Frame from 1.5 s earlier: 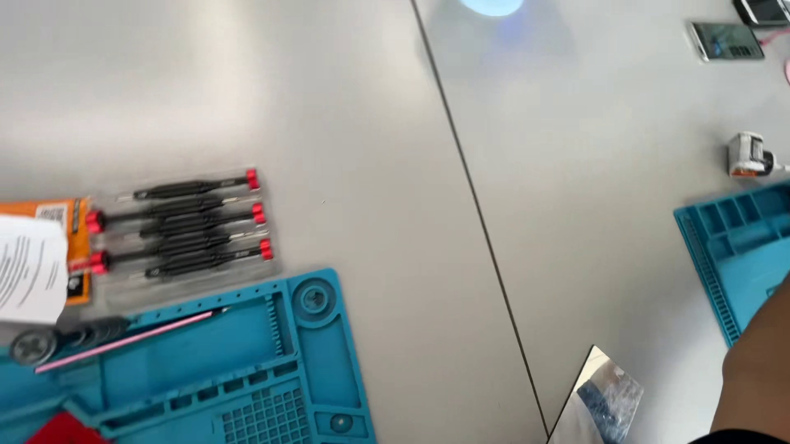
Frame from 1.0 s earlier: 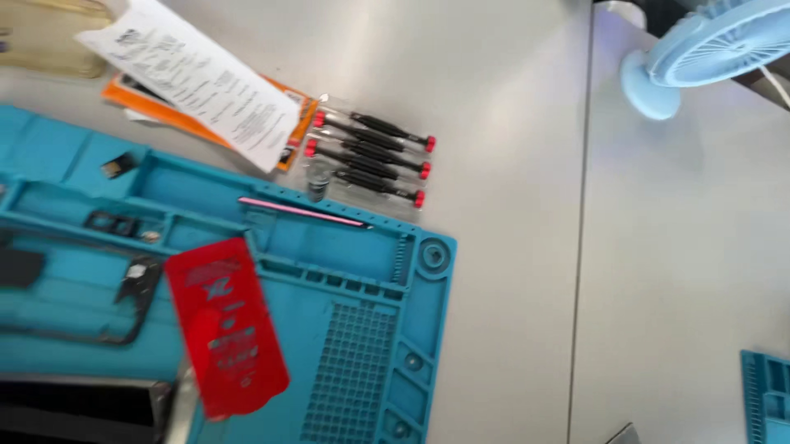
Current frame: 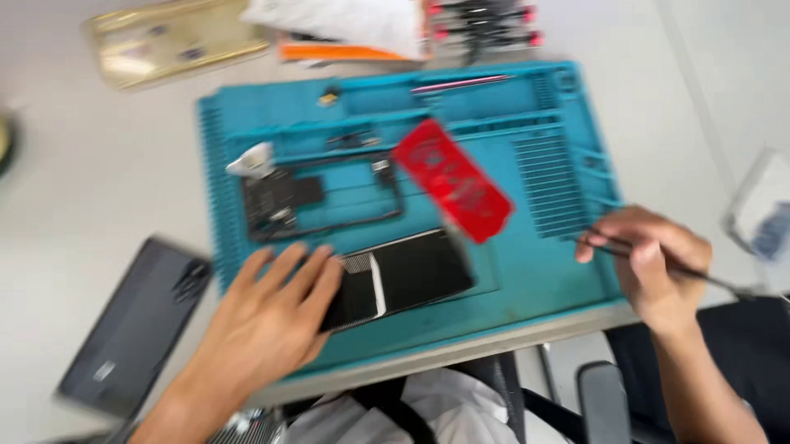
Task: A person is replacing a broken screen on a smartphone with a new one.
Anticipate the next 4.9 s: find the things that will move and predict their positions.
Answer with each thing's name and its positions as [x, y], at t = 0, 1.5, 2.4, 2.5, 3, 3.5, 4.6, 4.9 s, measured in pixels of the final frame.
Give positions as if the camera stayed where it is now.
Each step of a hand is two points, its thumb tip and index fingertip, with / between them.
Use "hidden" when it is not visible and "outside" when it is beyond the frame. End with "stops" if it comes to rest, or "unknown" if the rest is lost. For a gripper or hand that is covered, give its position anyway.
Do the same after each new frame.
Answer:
black tweezers: [660, 264] [420, 330] [426, 327] [424, 327] [419, 329] [434, 330] [437, 327] [438, 319]
black phone display panel: [395, 276] [378, 243] [373, 247] [371, 247] [359, 248] [365, 246] stops
left hand: [323, 327]/[335, 260] [324, 280]/[337, 265] [320, 267]/[318, 277] [319, 265]/[316, 278] [306, 268]/[306, 286] [311, 269]/[315, 283] [312, 270]/[318, 282] [315, 268]/[323, 276]
right hand: [645, 251]/[606, 235] [383, 313]/[382, 297] [383, 309]/[392, 292] [384, 309]/[390, 293] [385, 304]/[387, 292] [393, 305]/[400, 298] [394, 300]/[406, 293] [392, 295]/[403, 292]

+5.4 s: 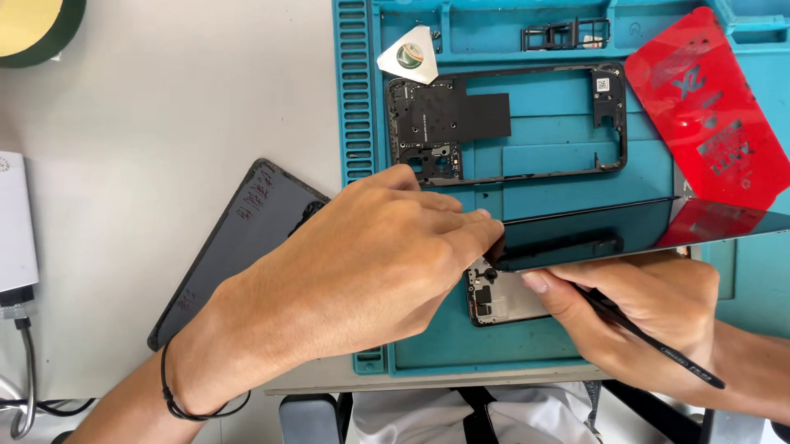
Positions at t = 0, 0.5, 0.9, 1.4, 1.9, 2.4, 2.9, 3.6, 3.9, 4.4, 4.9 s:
black tweezers: [611, 313] [601, 306] [596, 303] [589, 312] [598, 303] [586, 313] [595, 309] [587, 310] [594, 309] [583, 316] [571, 318]
left hand: [457, 248]/[491, 233] [454, 246]/[476, 242] [453, 247]/[476, 244] [446, 247]/[462, 253] [446, 245]/[462, 256] [442, 244]/[454, 259] [446, 246]/[462, 253] stops

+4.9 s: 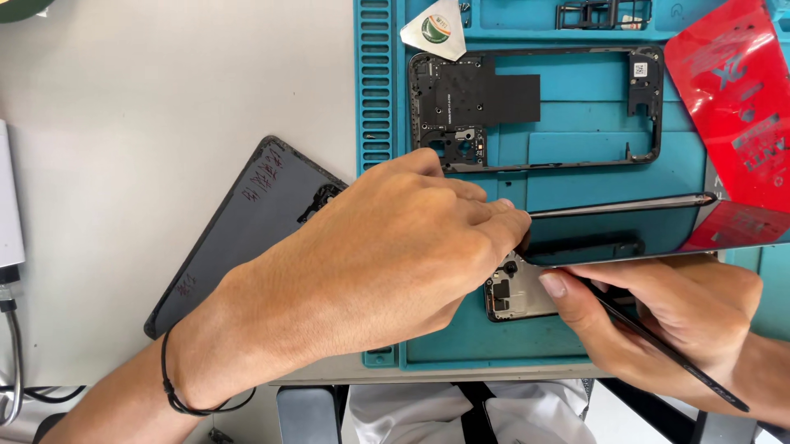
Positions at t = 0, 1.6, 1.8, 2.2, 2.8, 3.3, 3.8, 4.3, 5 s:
black tweezers: [630, 323] hidden outside outside outside stops
black phone display panel: [664, 233] [702, 237] [698, 243] [729, 243] [723, 243] [690, 273] [769, 316] outside outside
phone body with silver and black plate: [580, 285] [580, 285] [580, 285] [580, 285] [580, 285] [580, 285] [580, 285] [580, 285] [591, 263]
left hand: [463, 241]/[482, 245] [483, 253]/[527, 213] [486, 254]/[532, 218] [498, 245]/[527, 218] [492, 242]/[522, 225] [500, 270]/[543, 224] [543, 332]/[548, 193] [561, 328]/[596, 211] [574, 343]/[576, 249]

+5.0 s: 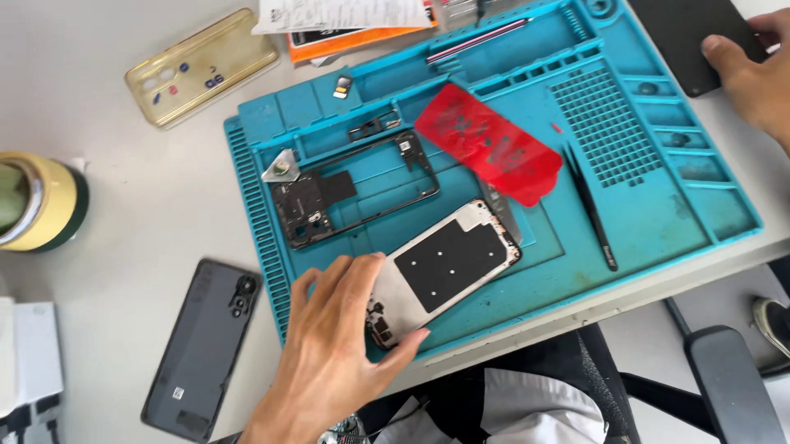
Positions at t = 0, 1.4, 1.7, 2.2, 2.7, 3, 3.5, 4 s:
black phone display panel: [694, 35] [676, 33] stops
phone body with silver and black plate: [441, 271] [281, 280] [259, 278] [77, 315] [101, 386] [325, 321] [486, 236] [485, 205]
red protective film: [488, 144] [466, 154] [503, 143] [512, 142] stops
left hand: [420, 328]/[380, 263] [272, 377]/[221, 327] [241, 394]/[208, 336] outside/[96, 392] outside outside [488, 353]/[399, 319] [468, 361]/[472, 351]
right hand: [710, 40]/[744, 29] [482, 220]/[480, 160] [532, 172]/[529, 139] [426, 422]/[410, 347] outside/[388, 378] outside/[449, 439] [520, 300]/[443, 203] [524, 147]/[425, 193]

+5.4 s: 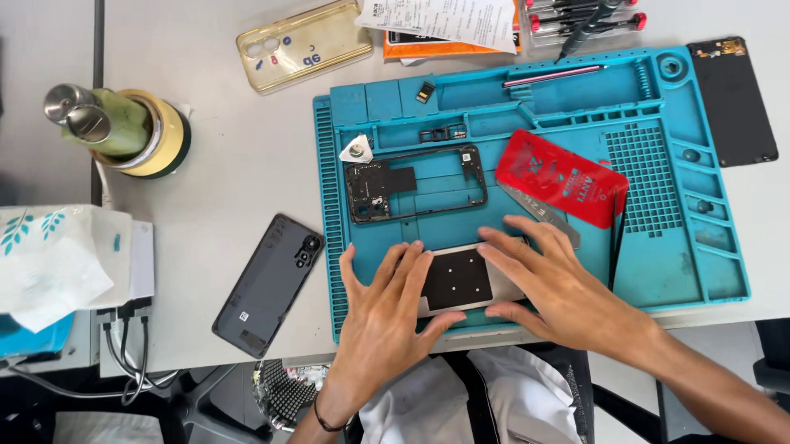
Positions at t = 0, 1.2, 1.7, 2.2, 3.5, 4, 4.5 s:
phone body with silver and black plate: [467, 277] [469, 259] stops
white desk drawer: hidden [560, 367] [543, 400] [540, 387] stops
left hand: [467, 316]/[428, 253] [446, 355]/[436, 322] outside outside outside outside outside
right hand: [485, 317]/[476, 254] outside outside [636, 235]/[632, 227] [617, 247]/[626, 244] unknown

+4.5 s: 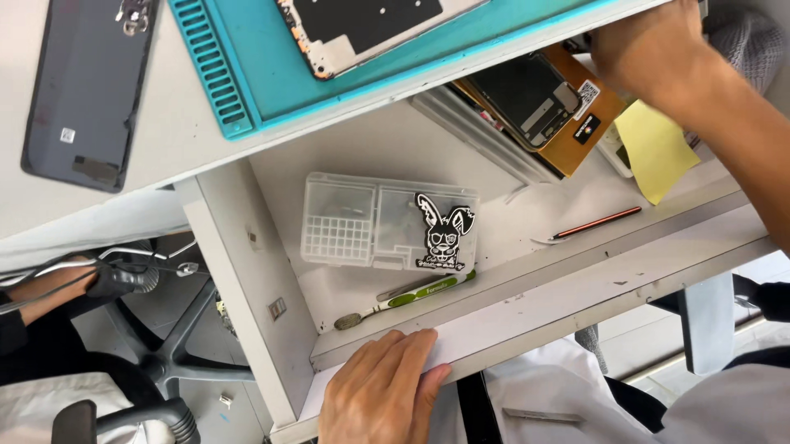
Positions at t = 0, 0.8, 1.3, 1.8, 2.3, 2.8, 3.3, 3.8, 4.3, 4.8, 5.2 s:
white desk drawer: [500, 203] [541, 181] [500, 166] stops
thin metal hand tool: hidden [574, 305] [529, 394] [517, 352] [500, 293] [498, 270] [472, 268] [466, 252] [461, 251] hidden hidden
left hand: [443, 364]/[428, 339] [550, 389]/[512, 335] [514, 399]/[503, 401] [489, 298]/[463, 327] [492, 298]/[454, 336] [261, 361]/[259, 351] outside outside outside outside outside
right hand: [599, 37]/[630, 33] [623, 318]/[604, 294] [548, 390]/[529, 379] [529, 311]/[520, 304] [505, 299]/[517, 304] [497, 260]/[493, 271] [471, 266]/[477, 273] [467, 252]/[464, 259] [466, 254]/[457, 259] [468, 250]/[454, 252] [466, 239]/[457, 244]

